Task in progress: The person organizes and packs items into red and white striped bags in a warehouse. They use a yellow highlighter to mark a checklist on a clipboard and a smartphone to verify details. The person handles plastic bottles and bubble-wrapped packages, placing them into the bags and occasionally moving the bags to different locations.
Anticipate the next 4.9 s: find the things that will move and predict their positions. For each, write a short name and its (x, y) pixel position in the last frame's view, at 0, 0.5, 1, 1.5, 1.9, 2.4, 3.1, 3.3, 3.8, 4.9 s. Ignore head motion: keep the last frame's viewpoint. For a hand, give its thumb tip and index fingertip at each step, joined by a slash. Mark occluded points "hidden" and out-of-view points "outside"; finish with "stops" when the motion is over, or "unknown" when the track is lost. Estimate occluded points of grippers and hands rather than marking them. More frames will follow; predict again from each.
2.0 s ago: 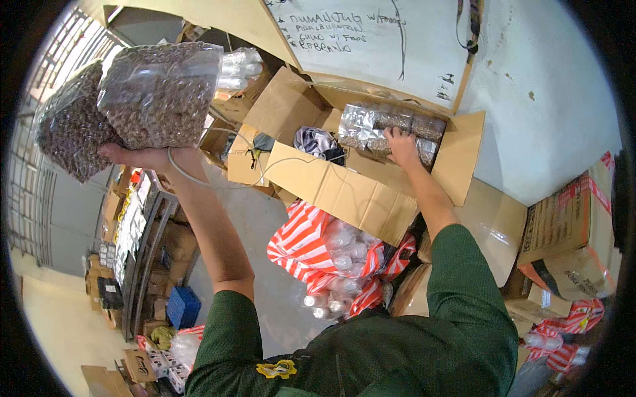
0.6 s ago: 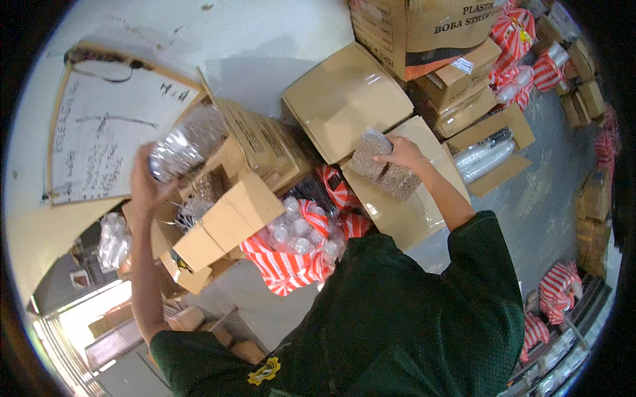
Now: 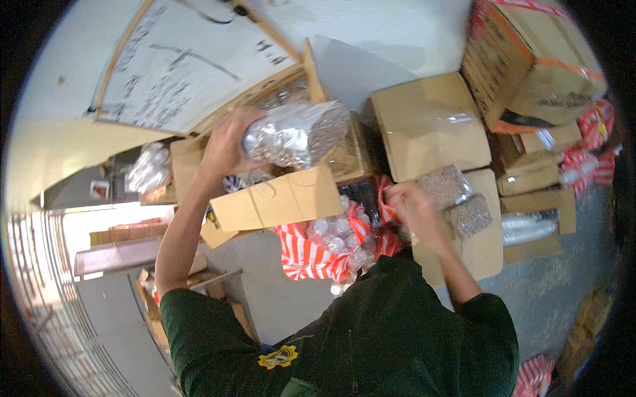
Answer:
bunch of foil-backed tapioca pearl packs: (295, 134) (278, 120) (278, 258) (306, 302) (325, 341) (361, 378) (364, 371) (353, 371) (339, 370) (381, 379)
clear pack of brown tapioca pearls: (469, 216) (469, 216) (469, 216) (463, 223) (453, 235) (457, 216) (449, 230) (453, 225) (449, 229) (411, 270)
left hand: (265, 155)/(261, 113) (249, 150)/(236, 104) (254, 278)/(237, 251) (301, 322)/(283, 304) (323, 357)/(304, 347) (362, 392)/(345, 386) (371, 381)/(351, 379) (357, 378)/(337, 378) (343, 374)/(324, 377) (385, 380)/(368, 385)
right hand: (398, 202)/(400, 182) (266, 194)/(270, 192) (446, 210)/(463, 191) (469, 213)/(489, 198) (461, 195)/(472, 183) (467, 172)/(470, 165) (461, 178)/(468, 173) (469, 174)/(469, 171) (473, 180)/(477, 171) (420, 237)/(430, 221)

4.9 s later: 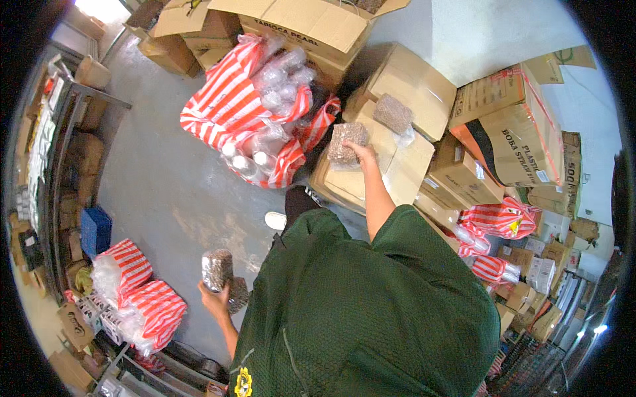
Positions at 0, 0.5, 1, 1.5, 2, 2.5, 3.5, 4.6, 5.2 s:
bunch of foil-backed tapioca pearl packs: (223, 278) (242, 279) (245, 276) (248, 285) (245, 286) (265, 281) (325, 318) (372, 373) (342, 396)
clear pack of brown tapioca pearls: (348, 144) (393, 104) (392, 109) (394, 110) (392, 105) (395, 109) (293, 121) (263, 356) (277, 390)
left hand: (227, 282)/(204, 279) (253, 289)/(231, 293) (258, 285)/(236, 293) (261, 292)/(237, 300) (260, 292)/(237, 301) (278, 288)/(253, 297) (323, 324)/(320, 339) (365, 378)/(372, 384) outside
right hand: (347, 146)/(360, 144) (398, 104)/(393, 102) (409, 108)/(394, 105) (412, 116)/(400, 112) (416, 107)/(404, 125) (422, 102)/(403, 114) (309, 133)/(287, 100) (275, 355)/(253, 353) (286, 388)/(267, 390)

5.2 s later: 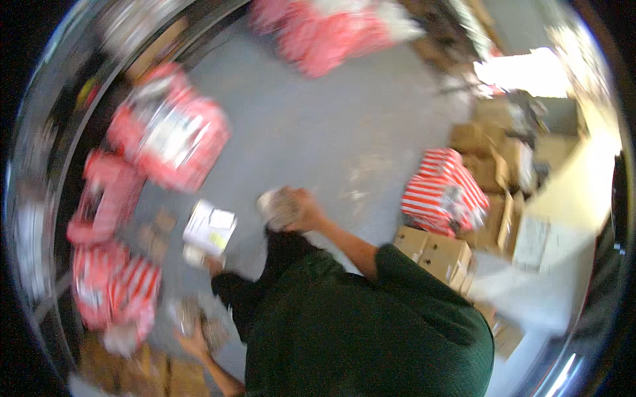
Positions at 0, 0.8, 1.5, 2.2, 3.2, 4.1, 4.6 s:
bunch of foil-backed tapioca pearl packs: (197, 322) (165, 237) (140, 246) (140, 246) hidden hidden hidden
clear pack of brown tapioca pearls: (282, 208) (202, 220) (164, 201) (164, 201) hidden hidden hidden
left hand: (198, 320)/(175, 324) (165, 239)/(157, 224) (193, 316)/(195, 313) (168, 296)/(149, 285) (339, 199)/(332, 203) (405, 193)/(400, 193) (440, 187)/(435, 186)
right hand: (285, 227)/(285, 189) (207, 233)/(205, 204) (186, 225)/(181, 207) (320, 301)/(319, 300) (391, 288)/(387, 286) (433, 274)/(430, 274) (459, 264)/(463, 265)

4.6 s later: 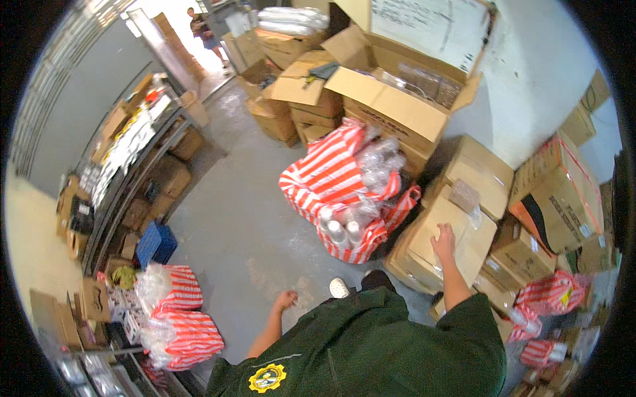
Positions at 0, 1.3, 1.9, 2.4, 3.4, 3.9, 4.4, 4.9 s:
clear pack of brown tapioca pearls: (464, 196) (460, 202) (461, 200) (458, 193) (434, 179) (436, 189) (414, 178) (419, 197)
clear pack of brown tapioca pearls: (412, 77) (428, 82) (413, 62) (396, 158) (418, 180) (439, 197) (427, 199) (431, 217)
left hand: (297, 294)/(298, 295) (416, 90)/(424, 71) (397, 71)/(401, 52) (384, 149)/(386, 158) (416, 171)/(414, 177) (444, 184)/(430, 183) (398, 75)/(396, 76) (404, 108)/(393, 91)
right hand: (434, 237)/(439, 225) (456, 212)/(467, 193) (455, 210)/(467, 190) (458, 195)/(459, 189) (451, 179)/(437, 178) (455, 178)/(438, 184) (428, 162)/(416, 172) (433, 181)/(422, 194)

